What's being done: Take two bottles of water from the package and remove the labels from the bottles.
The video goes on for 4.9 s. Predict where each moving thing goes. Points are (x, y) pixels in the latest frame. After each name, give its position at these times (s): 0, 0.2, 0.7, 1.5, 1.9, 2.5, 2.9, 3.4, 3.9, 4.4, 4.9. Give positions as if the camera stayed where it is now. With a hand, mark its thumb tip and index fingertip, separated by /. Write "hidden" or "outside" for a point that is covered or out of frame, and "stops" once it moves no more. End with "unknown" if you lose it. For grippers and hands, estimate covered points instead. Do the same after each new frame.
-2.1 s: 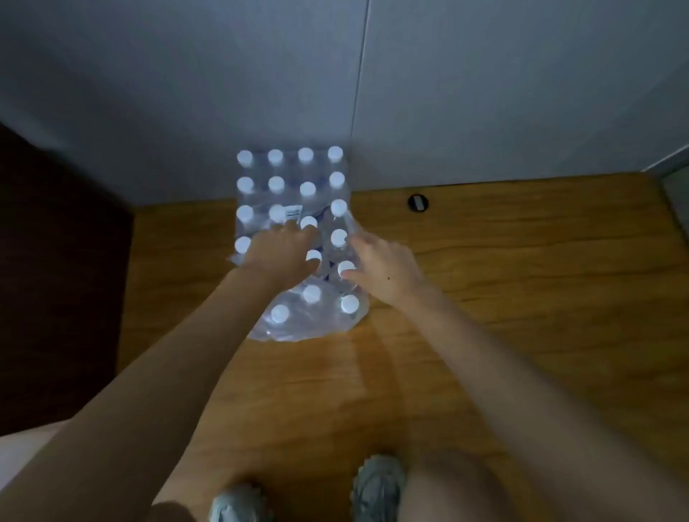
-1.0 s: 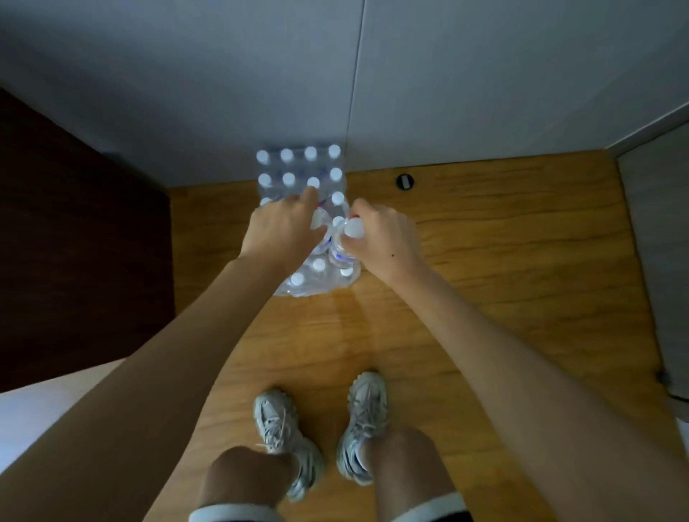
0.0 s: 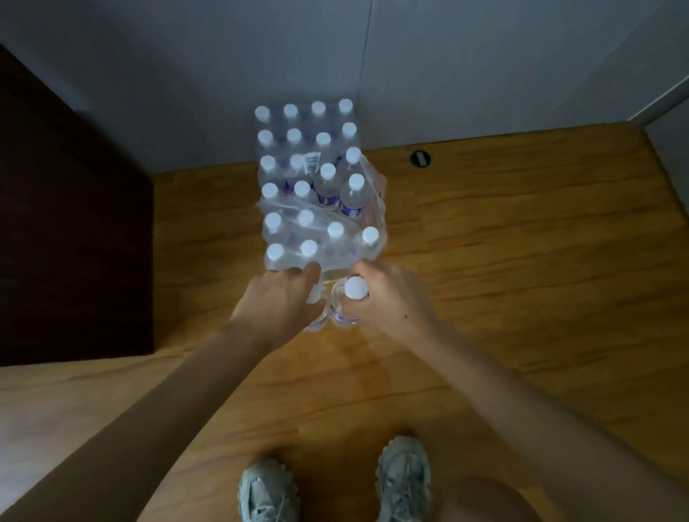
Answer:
clear water bottle with white cap: (317, 305) (321, 313) (314, 323) (303, 324) (297, 345) (308, 362) (300, 359) (294, 354) (294, 347) stops
clear water bottle with white cap: (348, 300) (345, 311) (339, 327) (335, 340) stops
blue bottle label: hidden hidden (315, 331) (308, 330) (300, 348) (305, 346) (298, 345) (294, 346) (294, 342) stops
left hand: (323, 296)/(310, 279) (326, 307)/(314, 294) (319, 312)/(309, 305) (315, 327)/(302, 296) (308, 335)/(296, 309) (296, 351)/(301, 314) (299, 359)/(301, 325) (302, 362)/(288, 322) (310, 355)/(285, 318) (299, 350)/(282, 313) (309, 350)/(282, 316)
right hand: (340, 294)/(354, 281) (339, 302)/(350, 293) (335, 314)/(343, 302) (345, 313)/(344, 299) (292, 366)/(303, 319) (304, 377)/(303, 334) (300, 375)/(299, 331) (309, 334)/(310, 328) (313, 327)/(312, 330) (317, 319)/(314, 325) (309, 330)/(308, 329)

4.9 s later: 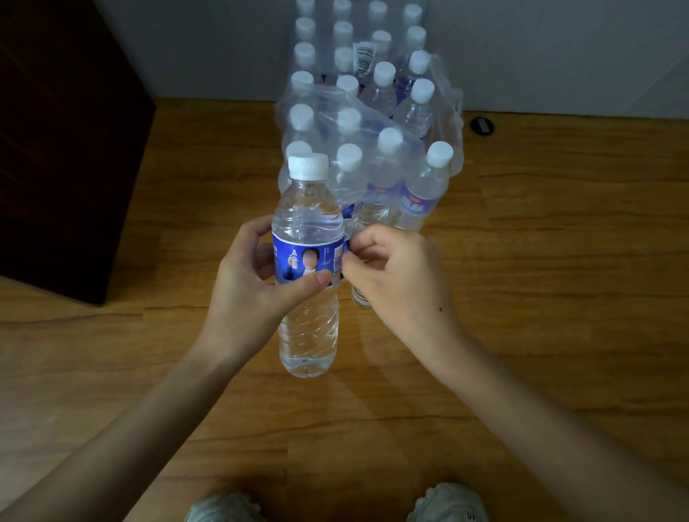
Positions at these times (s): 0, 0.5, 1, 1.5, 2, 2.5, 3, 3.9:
clear water bottle with white cap: (308, 267) (312, 266) (316, 274) (308, 288) (316, 282) (326, 277) (344, 266) (355, 255)
blue bottle label: (309, 260) (310, 252) (314, 253) (303, 246) (311, 255) (316, 253) (309, 252) (306, 252)
left hand: (339, 282)/(298, 218) (327, 272)/(300, 217) (323, 278)/(312, 224) (297, 244)/(320, 236) (322, 260)/(321, 226) (338, 258)/(328, 234) (298, 239)/(301, 230) (291, 234)/(290, 233)
right hand: (340, 255)/(339, 254) (357, 242)/(358, 246) (371, 241)/(375, 228) (360, 245)/(354, 244) (302, 310)/(312, 261) (312, 303)/(319, 262) (320, 293)/(349, 250) (330, 281)/(360, 241)

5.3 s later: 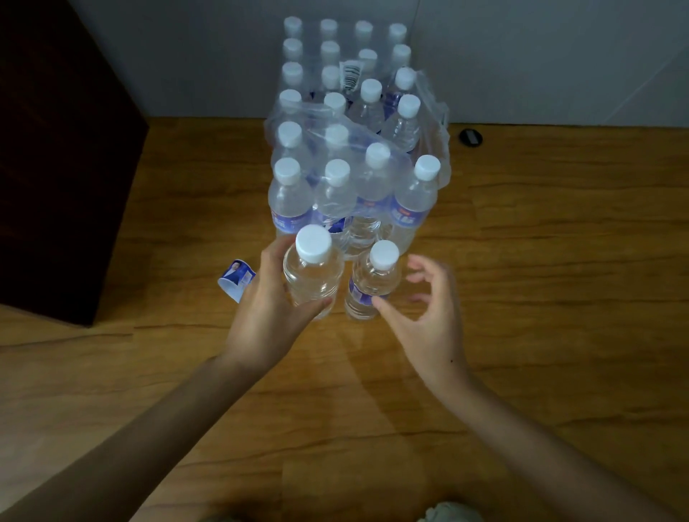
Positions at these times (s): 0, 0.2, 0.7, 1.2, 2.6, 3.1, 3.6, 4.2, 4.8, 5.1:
clear water bottle with white cap: (313, 273) (317, 285) (329, 315) stops
clear water bottle with white cap: (374, 281) (375, 279) (383, 282) (432, 287) (421, 292) (413, 296) (411, 290) (408, 293) (408, 295) (407, 284)
blue bottle label: (365, 295) (368, 295) (372, 292) (403, 278) (396, 271) (394, 274) (395, 267) stops
left hand: (332, 300)/(302, 234) (333, 309)/(304, 255) (340, 309)/(289, 231) (418, 326)/(403, 257) (384, 251)/(363, 233) (356, 250)/(360, 239) (376, 245)/(374, 232) (368, 238)/(384, 241) (353, 254)/(381, 243) (373, 248)/(387, 244)
right hand: (372, 299)/(405, 255) (358, 306)/(394, 245) (364, 294)/(387, 251) (418, 279)/(398, 229) (383, 301)/(385, 253) (379, 303)/(387, 257) (378, 298)/(386, 252) (373, 299)/(382, 249) (373, 299)/(387, 249) (370, 291)/(394, 238)

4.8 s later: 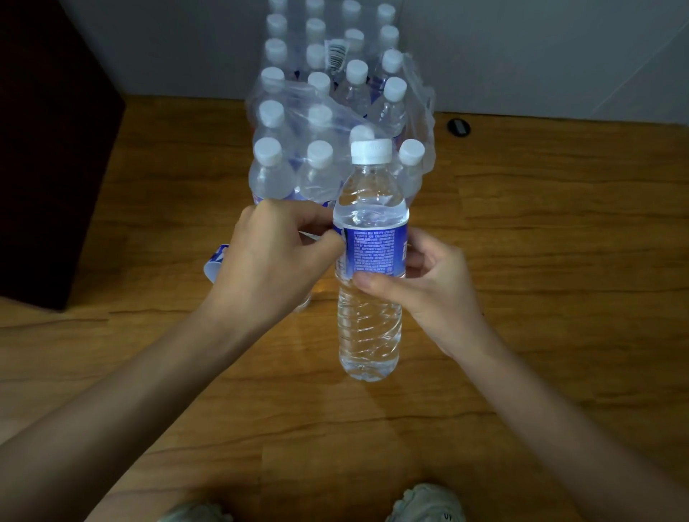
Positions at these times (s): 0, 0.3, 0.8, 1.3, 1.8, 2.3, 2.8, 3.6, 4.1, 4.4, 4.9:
clear water bottle with white cap: (370, 262) (373, 251) (378, 248) (385, 245) (383, 255) (379, 263) (380, 265) (384, 267) (384, 275) (389, 266) (371, 254)
blue bottle label: (371, 251) (374, 247) (380, 248) (390, 225) (388, 230) (385, 235) (388, 236) (402, 233) (407, 232) (415, 218) (388, 218)
left hand: (330, 233)/(360, 224) (350, 228)/(365, 225) (334, 240)/(342, 256) (338, 219)/(344, 229) (323, 206)/(330, 219) (359, 218)/(351, 190) (335, 216)/(356, 199) (343, 216)/(345, 220) (337, 219)/(347, 237) (367, 236)/(357, 209) (393, 268)/(379, 235)
right hand: (350, 280)/(367, 231) (348, 273)/(374, 220) (348, 271)/(383, 219) (375, 264)/(385, 227) (375, 266)/(373, 229) (377, 265)/(368, 230) (383, 272)/(367, 240) (411, 278)/(386, 256) (411, 267)/(371, 244) (420, 247)/(377, 228) (367, 246)/(377, 223)

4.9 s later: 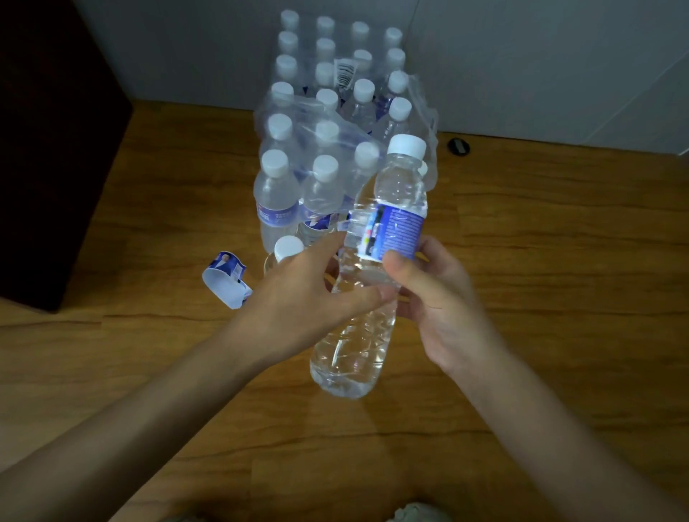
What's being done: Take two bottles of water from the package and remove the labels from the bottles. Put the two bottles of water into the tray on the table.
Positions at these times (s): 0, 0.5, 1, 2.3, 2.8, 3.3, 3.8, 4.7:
clear water bottle with white cap: (284, 264) (284, 264) (284, 264) (284, 264) (284, 264) (284, 264) (301, 268) hidden
clear water bottle with white cap: (375, 269) (342, 275) (346, 274) (344, 281) (359, 285) (372, 287) (349, 275) hidden
blue bottle label: (391, 234) (358, 230) (368, 252) (351, 261) stops
left hand: (397, 284)/(383, 250) (360, 283)/(351, 256) (371, 288)/(349, 258) (365, 321)/(339, 266) (377, 323)/(347, 269) (315, 289)/(291, 254) (318, 287)/(303, 241) unknown
right hand: (372, 262)/(381, 239) (379, 237)/(387, 231) (399, 258)/(399, 271) (401, 286)/(407, 259) (349, 309)/(370, 228) (349, 301)/(365, 258) (327, 290)/(342, 246) unknown

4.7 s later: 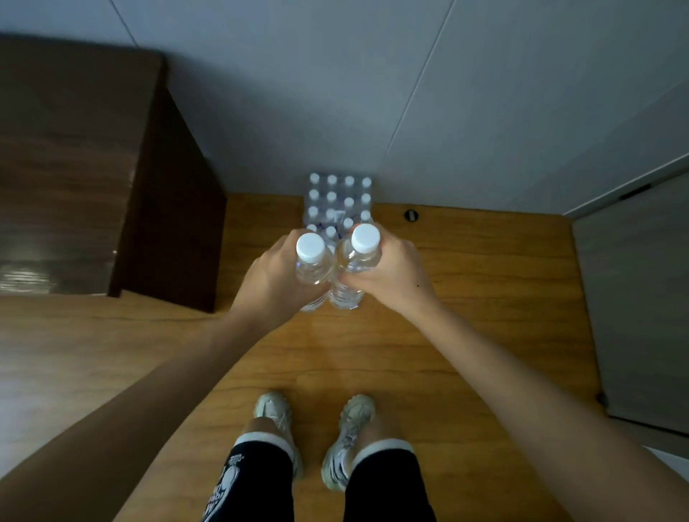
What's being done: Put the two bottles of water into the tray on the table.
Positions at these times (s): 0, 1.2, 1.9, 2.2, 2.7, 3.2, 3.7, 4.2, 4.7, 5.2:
clear water bottle with white cap: (313, 269) hidden hidden hidden hidden hidden hidden outside outside outside
clear water bottle with white cap: (354, 266) hidden hidden hidden hidden hidden outside outside outside outside

